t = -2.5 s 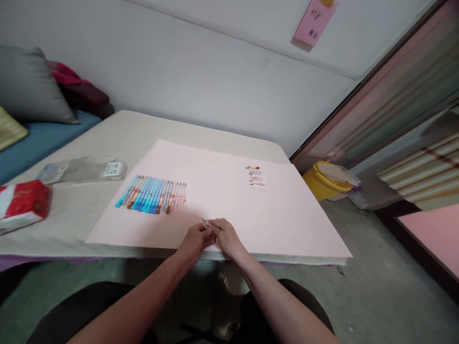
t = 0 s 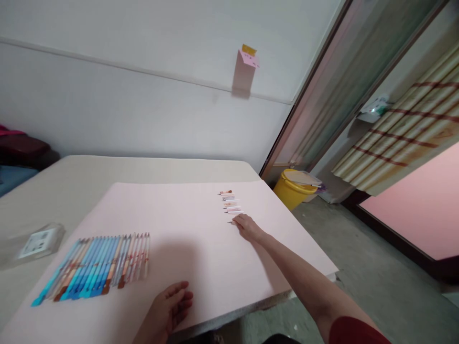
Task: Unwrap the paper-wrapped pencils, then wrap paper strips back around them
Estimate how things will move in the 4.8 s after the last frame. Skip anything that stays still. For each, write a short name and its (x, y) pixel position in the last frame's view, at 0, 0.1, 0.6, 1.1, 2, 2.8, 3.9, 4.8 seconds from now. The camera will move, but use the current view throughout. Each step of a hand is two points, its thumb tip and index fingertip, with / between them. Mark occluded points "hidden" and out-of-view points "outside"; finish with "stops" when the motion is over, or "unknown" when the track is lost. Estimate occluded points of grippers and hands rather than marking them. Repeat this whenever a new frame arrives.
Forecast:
pink patterned pencil: (147, 255) (147, 255) (147, 255) (147, 255) (147, 255) (147, 255) (147, 255) (163, 250)
left hand: (186, 289)/(186, 284) (186, 288)/(186, 283) (186, 288)/(186, 283) (187, 287)/(187, 281) (181, 293)/(186, 284) (179, 294)/(184, 286) (168, 294)/(175, 280) (170, 296)/(169, 272)
right hand: (238, 222)/(233, 222) (239, 222)/(234, 220) (239, 221)/(235, 220) (241, 232)/(238, 232) (240, 234)/(238, 231) (199, 261)/(197, 257) (199, 304)/(196, 297) (197, 302)/(195, 294)

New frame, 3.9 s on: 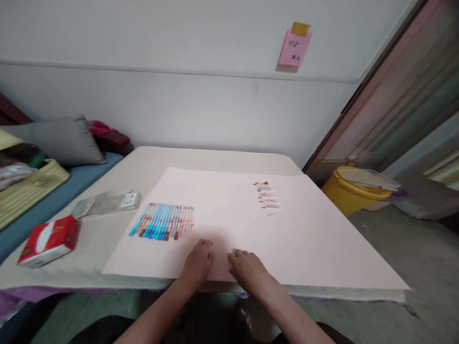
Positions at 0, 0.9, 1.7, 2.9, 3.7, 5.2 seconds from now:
pink patterned pencil: (193, 221) (204, 220) (214, 236) (216, 251) (219, 256) (219, 257)
left hand: (209, 251)/(213, 244) (210, 255)/(209, 238) (220, 254)/(221, 245) (209, 239)/(212, 239) (208, 239)/(211, 234) (212, 241)/(210, 245)
right hand: (234, 266)/(230, 261) (232, 264)/(230, 259) (223, 243)/(223, 245) (216, 247)/(214, 259) (216, 251)/(215, 259) (215, 253)/(216, 260)

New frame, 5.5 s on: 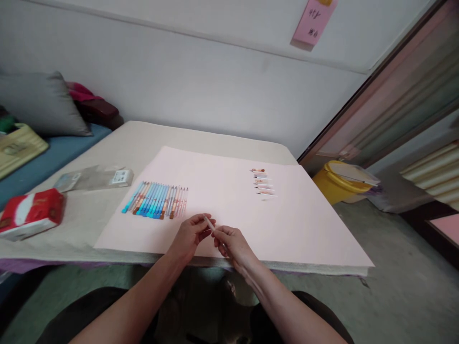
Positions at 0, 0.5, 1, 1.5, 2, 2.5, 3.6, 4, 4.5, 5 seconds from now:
pink patterned pencil: (216, 234) (216, 236) (216, 236) (211, 231) (211, 228) (212, 225) (213, 226) stops
left hand: (209, 220)/(210, 217) (210, 221)/(207, 225) (209, 220)/(205, 225) (197, 211)/(192, 217) (188, 205)/(184, 209) (183, 204)/(181, 206) (184, 203)/(182, 207) (186, 204)/(185, 208) (188, 204)/(187, 208) (201, 213)/(200, 216)

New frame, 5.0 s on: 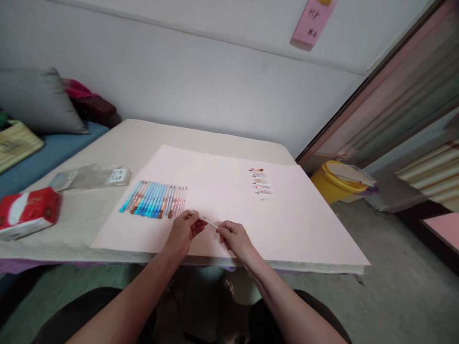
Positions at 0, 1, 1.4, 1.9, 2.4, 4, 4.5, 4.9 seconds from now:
pink patterned pencil: (214, 226) (221, 219) (219, 221) (214, 227) (213, 230) (209, 230) (219, 218) (264, 205)
left hand: (200, 212)/(198, 216) (193, 215)/(191, 214) (207, 221)/(207, 220) (209, 223)/(208, 225) (206, 223)/(204, 225) (218, 232)/(217, 233) (214, 230)/(209, 223) (213, 228)/(209, 224)
right hand: (220, 229)/(219, 235) (231, 225)/(228, 230) (228, 227)/(227, 232) (222, 233)/(220, 238) (222, 230)/(221, 237) (215, 239)/(203, 230) (227, 225)/(218, 219) (266, 207)/(262, 206)

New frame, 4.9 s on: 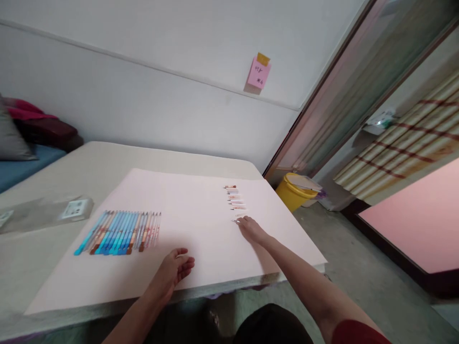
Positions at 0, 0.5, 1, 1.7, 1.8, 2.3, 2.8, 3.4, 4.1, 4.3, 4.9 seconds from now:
left hand: (190, 255)/(186, 250) (190, 254)/(188, 250) (191, 254)/(188, 251) (192, 253)/(189, 250) (192, 253)/(189, 250) (191, 253)/(189, 250) (190, 253)/(188, 250) (191, 252)/(189, 249) (194, 254)/(192, 251) (193, 257)/(191, 253) (174, 256)/(169, 240)
right hand: (241, 224)/(237, 223) (243, 219)/(237, 216) (247, 221)/(241, 217) (246, 218)/(241, 218) (246, 218)/(242, 218) (250, 223)/(245, 220) (245, 220)/(240, 217) (243, 219)/(238, 216) (231, 243)/(225, 238) (210, 255)/(209, 250) (206, 262)/(206, 260)

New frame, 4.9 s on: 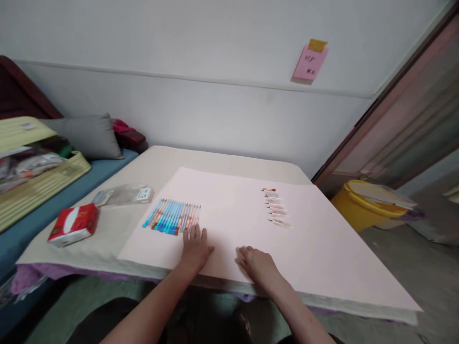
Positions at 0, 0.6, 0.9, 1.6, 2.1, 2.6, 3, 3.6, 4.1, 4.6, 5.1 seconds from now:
pink patterned pencil: (198, 219) (204, 222) (211, 230) (233, 246) (221, 246) (223, 253) (224, 250) (224, 246) (224, 247) (224, 250) (224, 251)
left hand: (211, 245)/(207, 230) (217, 253)/(213, 238) (215, 248)/(219, 250) (220, 237)/(221, 237) (221, 239)/(219, 243) (220, 237)/(218, 242) (218, 236)/(219, 237) (222, 240)/(222, 239) (220, 238)/(221, 233) (221, 238)/(220, 242) (217, 235)/(213, 239)
right hand: (240, 258)/(240, 256) (240, 258)/(239, 255) (233, 246)/(229, 239) (233, 243)/(230, 245) (222, 251)/(223, 262) (223, 251)/(223, 260) stops

